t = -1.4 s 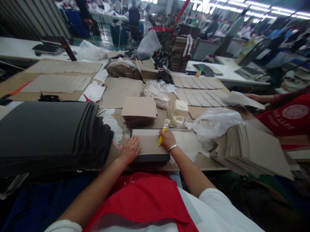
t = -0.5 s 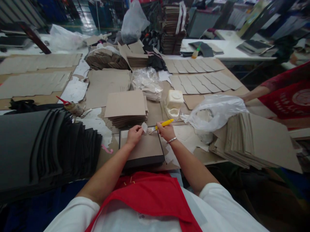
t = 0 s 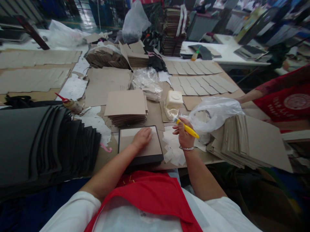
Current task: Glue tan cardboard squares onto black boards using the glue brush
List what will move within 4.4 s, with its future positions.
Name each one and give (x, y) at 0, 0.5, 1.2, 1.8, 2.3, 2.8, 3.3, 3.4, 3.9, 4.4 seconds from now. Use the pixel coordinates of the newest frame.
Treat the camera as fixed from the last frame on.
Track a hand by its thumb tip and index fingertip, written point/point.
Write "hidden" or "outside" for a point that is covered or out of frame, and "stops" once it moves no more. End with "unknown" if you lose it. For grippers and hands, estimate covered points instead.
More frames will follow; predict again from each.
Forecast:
yellow-handled glue brush: (185, 127) (179, 135) (134, 149) (169, 139) (164, 133) (166, 133) (167, 131) (168, 131) (167, 131) (155, 125)
left hand: (152, 135)/(152, 131) (154, 148)/(150, 135) (53, 189)/(49, 168) (153, 135)/(154, 136) (153, 135)/(152, 135) (155, 133)/(155, 134) (155, 133)/(154, 134) (157, 132)/(157, 134) (148, 127)/(149, 128) (144, 127)/(145, 128)
right hand: (181, 122)/(180, 118) (174, 130)/(173, 124) (126, 152)/(126, 150) (163, 139)/(163, 139) (160, 133)/(159, 133) (162, 133)/(161, 133) (162, 131)/(161, 131) (163, 131)/(162, 131) (162, 131)/(161, 132) (152, 129)/(149, 127)

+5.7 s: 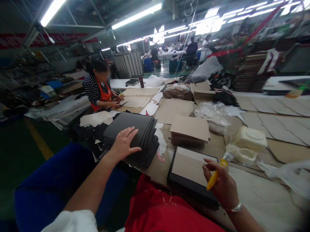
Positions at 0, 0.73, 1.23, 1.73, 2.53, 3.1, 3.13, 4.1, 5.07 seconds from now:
yellow-handled glue brush: (219, 170) (216, 166) (228, 172) (217, 161) (223, 159) (230, 132) (224, 126) (224, 134) (243, 165)
black board: (127, 127) (174, 160) (193, 170) stops
tan cardboard square: (190, 127) (190, 127) (190, 127) (190, 127) (190, 127) (190, 127) (190, 127) (189, 128) (201, 150)
left hand: (140, 147)/(139, 132) (203, 204)/(203, 196) (176, 185)/(182, 174) (201, 206)/(203, 188) (201, 203)/(202, 189) (204, 152)/(203, 144) (203, 147)/(202, 138) (196, 140)/(195, 135) unknown
right hand: (204, 169)/(207, 163) (202, 166)/(207, 162) (216, 173)/(217, 169) (217, 156)/(211, 158) (218, 156)/(217, 159) (222, 128)/(220, 131) (218, 123)/(216, 125) (219, 131)/(218, 134) (232, 161)/(234, 161)

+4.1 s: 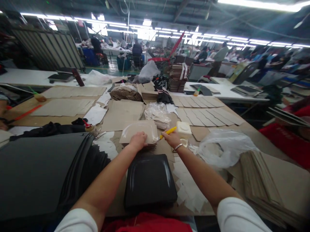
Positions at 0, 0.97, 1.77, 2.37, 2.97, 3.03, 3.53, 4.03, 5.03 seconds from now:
yellow-handled glue brush: (167, 133) (182, 161) (173, 170) (172, 170) (171, 171) (172, 170) (172, 168) (168, 157) (194, 186)
tan cardboard square: (139, 132) (151, 155) (148, 173) (148, 174) (147, 173) (149, 172) (147, 172) (149, 174) (149, 174)
right hand: (163, 131)/(163, 135) (174, 160)/(176, 158) (168, 172)/(168, 171) (168, 172)/(168, 171) (167, 172)/(168, 171) (166, 172)/(168, 171) (164, 172)/(167, 171) (165, 153)/(162, 154) (188, 183)/(185, 177)

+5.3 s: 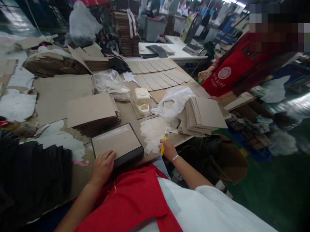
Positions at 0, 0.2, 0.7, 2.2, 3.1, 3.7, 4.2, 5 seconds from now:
yellow-handled glue brush: (164, 142) (160, 139) (157, 134) (130, 121) (131, 121) (131, 125) (130, 119) (129, 118)
white paper strip: hidden hidden (148, 130) (112, 132) stops
left hand: (113, 158)/(116, 153) (114, 158)/(116, 153) (118, 157)/(118, 151) (95, 137)/(96, 142) (97, 136)/(95, 141) (112, 146)/(109, 138) (108, 150)/(107, 144) (109, 145)/(106, 139)
right hand: (160, 146)/(160, 142) (157, 142)/(156, 139) (154, 135)/(153, 134) (125, 126)/(126, 123) (126, 125)/(127, 122) (126, 131)/(126, 127) (125, 124)/(126, 121) (127, 123)/(126, 121)

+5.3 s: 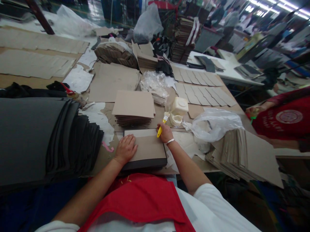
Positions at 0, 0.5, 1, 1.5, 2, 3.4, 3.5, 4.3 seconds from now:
yellow-handled glue brush: (163, 125) (164, 125) (162, 124) (165, 126) (163, 127) (149, 146) (145, 150) (165, 148)
black board: (23, 137) (23, 137) (23, 137) (23, 137) (23, 137) (23, 137) outside (140, 149)
left hand: (136, 145)/(136, 138) (136, 145)/(136, 138) (136, 144)/(136, 138) (136, 145)/(136, 138) (138, 144)/(137, 134) (22, 182)/(2, 161) (23, 184)/(19, 158) (151, 178)/(154, 167)
right hand: (158, 129)/(156, 126) (159, 130)/(158, 126) (158, 130)/(157, 126) (159, 130)/(160, 124) (160, 132)/(157, 126) (141, 150)/(140, 143) (136, 156)/(134, 151) (157, 149)/(160, 145)

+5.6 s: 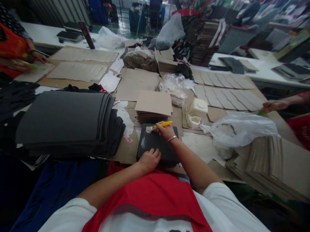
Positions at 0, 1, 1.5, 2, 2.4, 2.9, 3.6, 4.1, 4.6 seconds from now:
yellow-handled glue brush: (159, 126) (176, 94) (156, 88) (182, 109) (190, 102) (194, 91) (196, 133) (183, 141) (184, 140)
tan cardboard square: (154, 102) (154, 102) (154, 102) (155, 102) (155, 103) (155, 101) (165, 131) (160, 138) (160, 138)
left hand: (157, 159)/(160, 153) (167, 122)/(167, 111) (165, 123)/(165, 111) (162, 115)/(161, 110) (163, 113)/(160, 111) (161, 107)/(161, 107) (147, 130)/(146, 131) (143, 135)/(140, 141) (144, 134)/(140, 141)
right hand: (156, 124)/(157, 126) (172, 93)/(170, 95) (154, 88)/(154, 89) (180, 108)/(179, 109) (188, 98)/(186, 101) (192, 88)/(190, 90) (187, 133)/(189, 132) (178, 140)/(179, 140) (177, 139)/(178, 140)

